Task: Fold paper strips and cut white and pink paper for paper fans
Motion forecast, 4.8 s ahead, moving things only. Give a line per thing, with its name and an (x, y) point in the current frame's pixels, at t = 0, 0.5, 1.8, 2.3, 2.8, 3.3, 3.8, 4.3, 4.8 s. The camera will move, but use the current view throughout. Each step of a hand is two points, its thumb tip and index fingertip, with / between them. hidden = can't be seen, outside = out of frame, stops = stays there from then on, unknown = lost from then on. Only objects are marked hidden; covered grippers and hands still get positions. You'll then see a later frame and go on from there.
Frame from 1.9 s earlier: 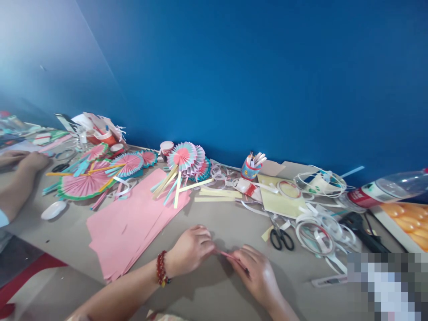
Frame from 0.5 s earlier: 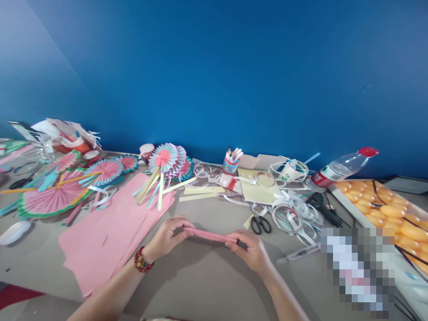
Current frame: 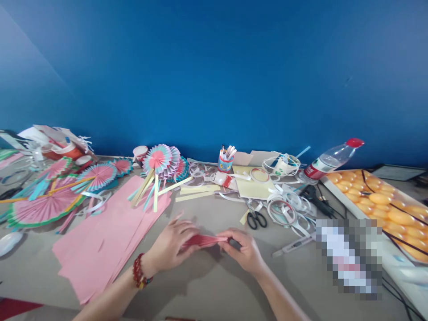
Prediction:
pleated pink paper strip: (207, 240) (221, 246) (205, 259) (218, 235) (222, 236) (222, 237) (218, 243) (205, 252) (205, 262)
left hand: (197, 245)/(201, 236) (219, 249)/(216, 256) (217, 239)/(215, 255) (215, 237)/(211, 249) (217, 239)/(214, 252) (217, 240)/(214, 251) (215, 247)/(217, 252) (218, 244)/(216, 252) (214, 246)/(219, 261)
right hand: (220, 242)/(218, 239) (221, 253)/(216, 245) (225, 238)/(223, 232) (241, 229)/(240, 229) (226, 236)/(223, 228) (233, 228)/(234, 230) (237, 227)/(234, 228) (222, 242)/(221, 237) (222, 245)/(221, 238)

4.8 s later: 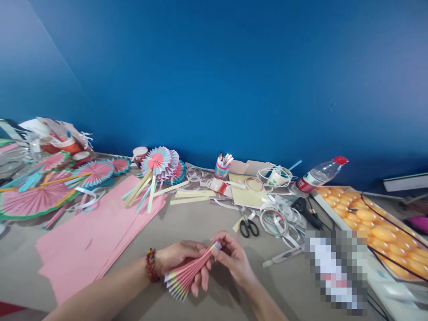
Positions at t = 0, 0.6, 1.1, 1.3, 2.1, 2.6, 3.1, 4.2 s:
pleated pink paper strip: (195, 267) (206, 253) (205, 261) (205, 259) (211, 249) (215, 241) (216, 235) (216, 226)
left hand: (206, 250)/(209, 267) (204, 236)/(211, 259) (206, 253)/(215, 266) (206, 254)/(215, 265) (204, 255)/(203, 262) (207, 244)/(202, 251) (202, 239)/(197, 247) (197, 223)/(194, 229)
right hand: (214, 249)/(213, 243) (219, 246)/(218, 238) (215, 247)/(213, 240) (214, 246)/(215, 244) (223, 241)/(226, 244) (211, 246)/(212, 241) (231, 229)/(232, 234) (240, 227)/(237, 231)

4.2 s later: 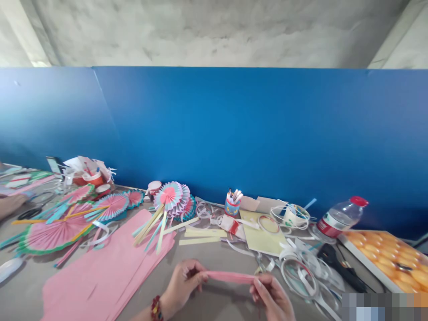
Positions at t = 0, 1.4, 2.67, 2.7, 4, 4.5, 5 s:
pleated pink paper strip: (230, 277) (225, 272) (200, 226) stops
pink paper sheet: (115, 262) (115, 262) (115, 262) (115, 262) (124, 257) (147, 251) (178, 243)
left hand: (209, 272)/(205, 280) (205, 262)/(204, 270) (183, 237)/(183, 238) (183, 239)/(182, 238) (125, 277)/(131, 262) unknown
right hand: (257, 281)/(255, 287) (250, 280)/(249, 287) (245, 279)/(240, 282) (244, 279)/(239, 282) (238, 285)/(236, 290) (239, 283)/(236, 291) (253, 282)/(240, 278)

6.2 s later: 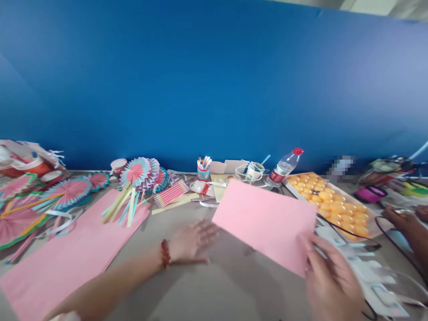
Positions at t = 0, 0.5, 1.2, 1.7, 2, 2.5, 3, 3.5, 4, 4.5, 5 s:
pink paper sheet: (264, 224) (202, 263) (198, 264) (194, 263) (187, 265) (187, 264) (184, 265) stops
left hand: (212, 263)/(222, 235) (190, 232)/(195, 229) (178, 236)/(177, 237) (163, 237)/(167, 233) (157, 236)/(162, 235) (186, 285)/(193, 248) (165, 275)/(169, 243) (167, 281)/(175, 247) (168, 225)/(172, 217) (172, 243)/(176, 223) (183, 275)/(192, 243)
right hand: (305, 243)/(306, 235) (224, 258)/(217, 258) (225, 257)/(217, 256) (227, 258)/(219, 255) (223, 259)/(216, 258) (209, 258)/(199, 243) (206, 259)/(199, 244) (193, 270)/(192, 246) (215, 244)/(210, 234) (217, 249)/(210, 237) (216, 249)/(209, 237)

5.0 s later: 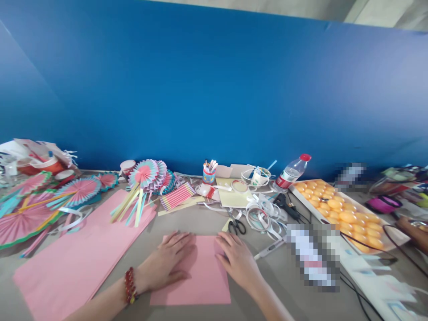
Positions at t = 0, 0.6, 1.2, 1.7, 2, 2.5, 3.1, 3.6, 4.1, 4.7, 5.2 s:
pleated pink paper strip: (177, 196) (177, 196) (177, 196) (177, 196) (177, 196) (173, 189) (172, 180) (183, 182) (187, 184) (185, 197) (182, 199)
left hand: (189, 278)/(198, 246) (190, 266)/(194, 245) (187, 273)/(205, 255) (185, 251)/(192, 231) (178, 204)/(178, 191) (170, 193)/(174, 187) (169, 186)/(172, 176) (179, 187)/(183, 178) (184, 188)/(189, 180) (185, 201)/(192, 191) (261, 275)/(283, 262)
right hand: (222, 254)/(215, 241) (203, 254)/(199, 245) (180, 293)/(184, 276) (204, 270)/(198, 251) (205, 265)/(201, 244) (207, 262)/(203, 245) (218, 245)/(212, 236) (218, 245)/(212, 236) (217, 247)/(210, 239) (230, 228)/(221, 223) (221, 183)/(212, 184)

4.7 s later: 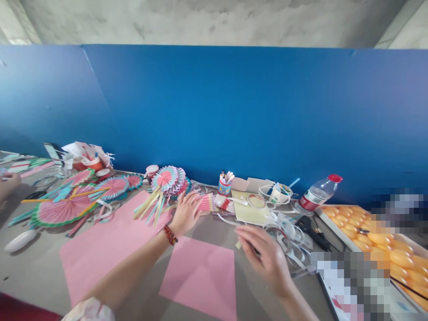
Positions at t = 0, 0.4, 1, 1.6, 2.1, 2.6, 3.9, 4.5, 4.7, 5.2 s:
left hand: (200, 208)/(207, 199) (277, 302)/(304, 289) unknown
right hand: (245, 241)/(236, 234) (239, 193)/(230, 192) (238, 207)/(232, 206) (335, 175)/(330, 177) (342, 198)/(335, 189) (341, 194)/(330, 192) (258, 215)/(256, 215) stops

